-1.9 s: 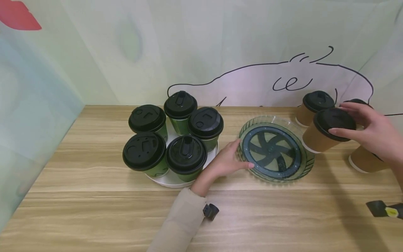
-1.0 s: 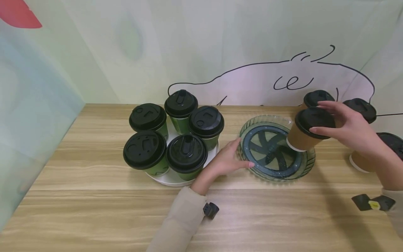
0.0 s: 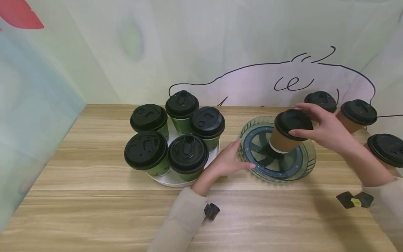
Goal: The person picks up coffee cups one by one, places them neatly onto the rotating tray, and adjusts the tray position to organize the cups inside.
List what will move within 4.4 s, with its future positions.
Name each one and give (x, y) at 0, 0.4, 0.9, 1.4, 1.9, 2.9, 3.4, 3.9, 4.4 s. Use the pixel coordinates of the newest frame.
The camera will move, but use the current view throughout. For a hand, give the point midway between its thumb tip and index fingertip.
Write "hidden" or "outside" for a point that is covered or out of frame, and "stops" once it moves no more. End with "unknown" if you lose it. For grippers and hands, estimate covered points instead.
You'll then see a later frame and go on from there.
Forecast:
brown coffee cup with black lid: (290, 131) (279, 132) (270, 132) (262, 130) (260, 128) stops
right hand: (285, 120) (274, 121) (263, 121) (254, 120) (251, 117) (250, 118) (256, 113) (268, 114) (280, 119)

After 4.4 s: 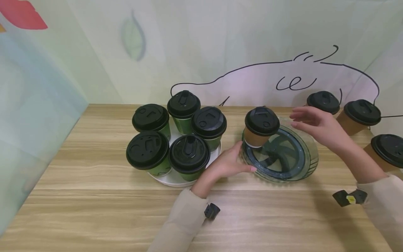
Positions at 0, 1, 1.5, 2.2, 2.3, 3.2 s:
brown coffee cup with black lid: (261, 127) (262, 124) (263, 123) (265, 122) (266, 122) (268, 120)
right hand: (282, 119) (302, 121) (309, 122) (319, 124) (320, 124) (336, 125)

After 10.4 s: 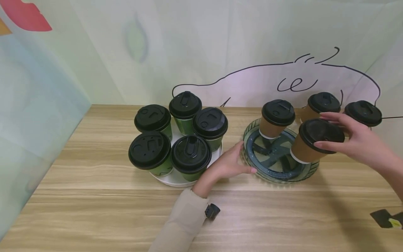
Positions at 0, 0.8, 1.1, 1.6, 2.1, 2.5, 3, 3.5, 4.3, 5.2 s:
brown coffee cup with black lid: (315, 141) (289, 146) (281, 146) (270, 146) (265, 144) (262, 142) (261, 140) (261, 139) stops
right hand: (308, 130) (282, 135) (272, 137) (260, 137) (255, 135) (253, 133) (252, 131) (251, 130) (251, 129) (285, 118)

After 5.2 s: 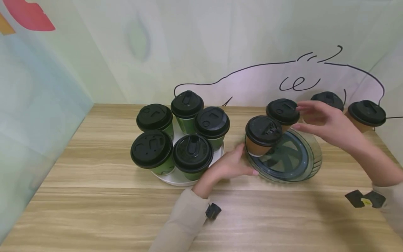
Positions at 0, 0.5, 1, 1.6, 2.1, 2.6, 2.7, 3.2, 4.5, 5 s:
brown coffee cup with black lid: (281, 117) (282, 117) (284, 118) (287, 119) (289, 119) (291, 120) stops
brown coffee cup with black lid: (262, 136) (262, 135) (261, 134) (262, 131) (262, 130) (262, 128) stops
right hand: (287, 117) (304, 114) (317, 110) (322, 108) (322, 106) (321, 102) (322, 101) (323, 100) (320, 98) (320, 97)

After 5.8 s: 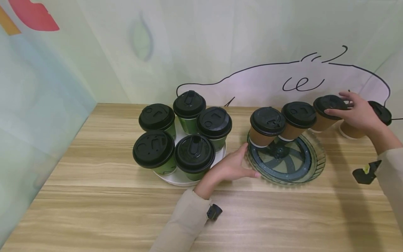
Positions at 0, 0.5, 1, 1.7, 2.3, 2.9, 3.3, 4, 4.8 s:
brown coffee cup with black lid: (327, 113) (327, 114) (328, 115) (330, 117) (333, 118) (339, 120) (342, 122) (334, 131) (316, 142)
right hand: (324, 101) (325, 101) (326, 102) (328, 102) (334, 104) (340, 105) (344, 106) (336, 117) (317, 130)

